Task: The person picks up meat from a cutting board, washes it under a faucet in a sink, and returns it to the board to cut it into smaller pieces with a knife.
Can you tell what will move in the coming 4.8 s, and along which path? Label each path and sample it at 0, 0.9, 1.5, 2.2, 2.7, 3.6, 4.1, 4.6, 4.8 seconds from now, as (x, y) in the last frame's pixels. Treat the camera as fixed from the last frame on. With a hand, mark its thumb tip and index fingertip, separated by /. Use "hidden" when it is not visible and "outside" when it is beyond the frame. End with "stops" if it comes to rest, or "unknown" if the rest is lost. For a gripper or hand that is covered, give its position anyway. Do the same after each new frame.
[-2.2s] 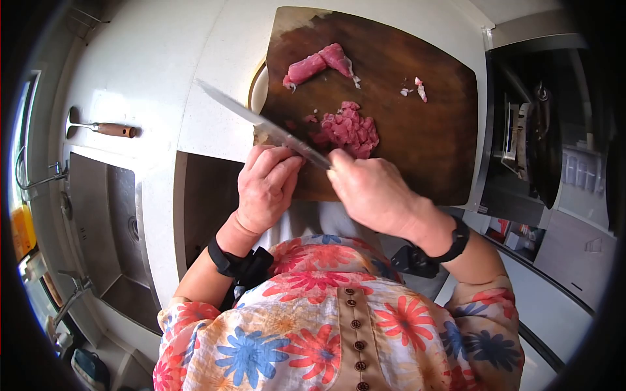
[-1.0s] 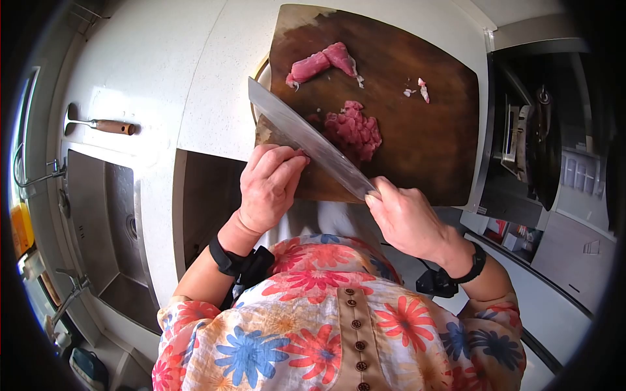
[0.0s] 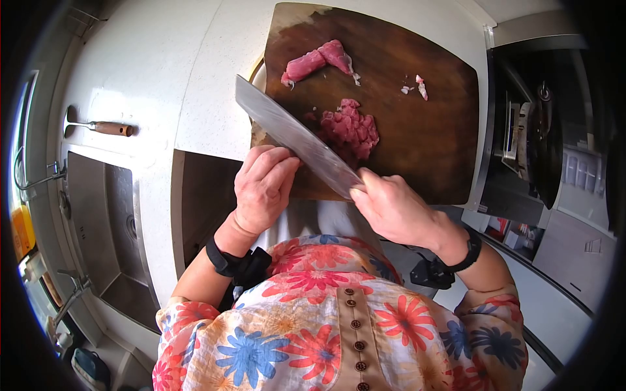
steel cleaver: (297, 138) (306, 139) (287, 127) (374, 103) (328, 160) (326, 155) (333, 136) stops
long strip of raw meat: (304, 65) (304, 65) (304, 65) (304, 65) (304, 65) (251, 66) (258, 108) (299, 136) (303, 134)
left hand: (293, 167)/(297, 161) (291, 166)/(297, 161) (290, 166)/(297, 162) (304, 153)/(314, 147) (236, 105)/(240, 97) (243, 63)/(253, 64) (240, 107)/(258, 92) (289, 149)/(293, 137) (302, 143)/(307, 135)
right hand: (352, 193)/(363, 191) (357, 196)/(368, 196) (337, 178)/(351, 179) (409, 185)/(416, 187) (390, 213)/(399, 209) (387, 211)/(395, 209) (385, 195)/(391, 194) (383, 199)/(390, 198) (383, 203)/(390, 199)

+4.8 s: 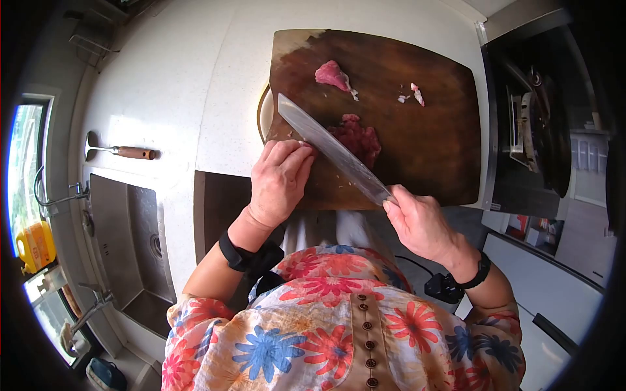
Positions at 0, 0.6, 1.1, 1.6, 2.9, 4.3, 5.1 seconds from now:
steel cleaver: (333, 150) (323, 157) (302, 143) (293, 146) (315, 145) (287, 146) (304, 157)
long strip of raw meat: (308, 150) (303, 147) (306, 151) hidden hidden hidden (298, 159)
left hand: (309, 158)/(312, 150) (305, 161)/(309, 153) (305, 165)/(310, 159) (304, 165)/(309, 158) (307, 168)/(310, 160) (304, 167)/(305, 163) (300, 169)/(303, 163)
right hand: (386, 206)/(392, 202) (385, 208)/(387, 198) (358, 186)/(366, 184) (359, 191)/(366, 189) (371, 194)/(381, 192) (351, 188)/(362, 187) (370, 196)/(377, 195)

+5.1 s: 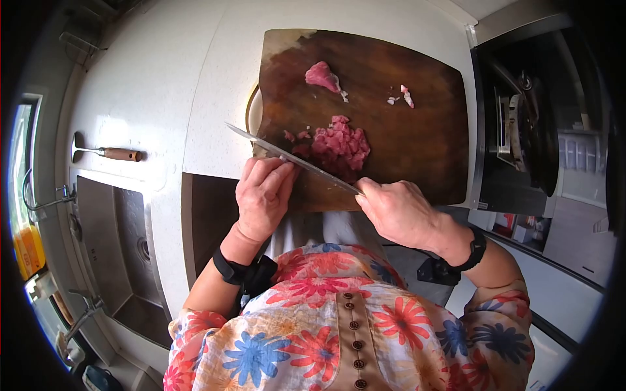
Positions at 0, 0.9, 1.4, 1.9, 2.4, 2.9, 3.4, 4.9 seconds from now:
steel cleaver: (293, 159) (259, 144) (291, 160) (291, 152) (254, 145) (285, 160) (295, 155) (295, 157)
right hand: (361, 198)/(367, 197) (325, 180)/(337, 177) (359, 198)/(368, 197) (356, 194)/(365, 194) (321, 180)/(334, 177) (347, 197)/(359, 196) (359, 198)/(369, 196) (358, 198)/(370, 197)

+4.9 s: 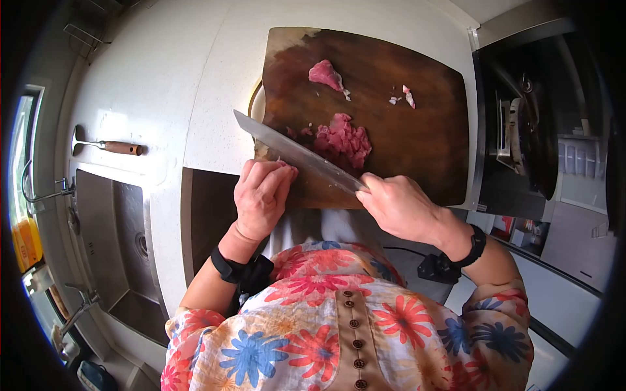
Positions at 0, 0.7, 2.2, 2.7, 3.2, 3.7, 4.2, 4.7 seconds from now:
steel cleaver: (297, 153) (299, 148) (281, 149) (267, 145) (280, 154) (294, 156) (269, 145) (286, 141)
right hand: (359, 196)/(370, 195) (358, 191)/(369, 190) (344, 191)/(355, 191) (333, 187)/(344, 186) (343, 194)/(352, 194) (356, 201)/(368, 199) (329, 186)/(341, 184) (347, 189)/(359, 188)

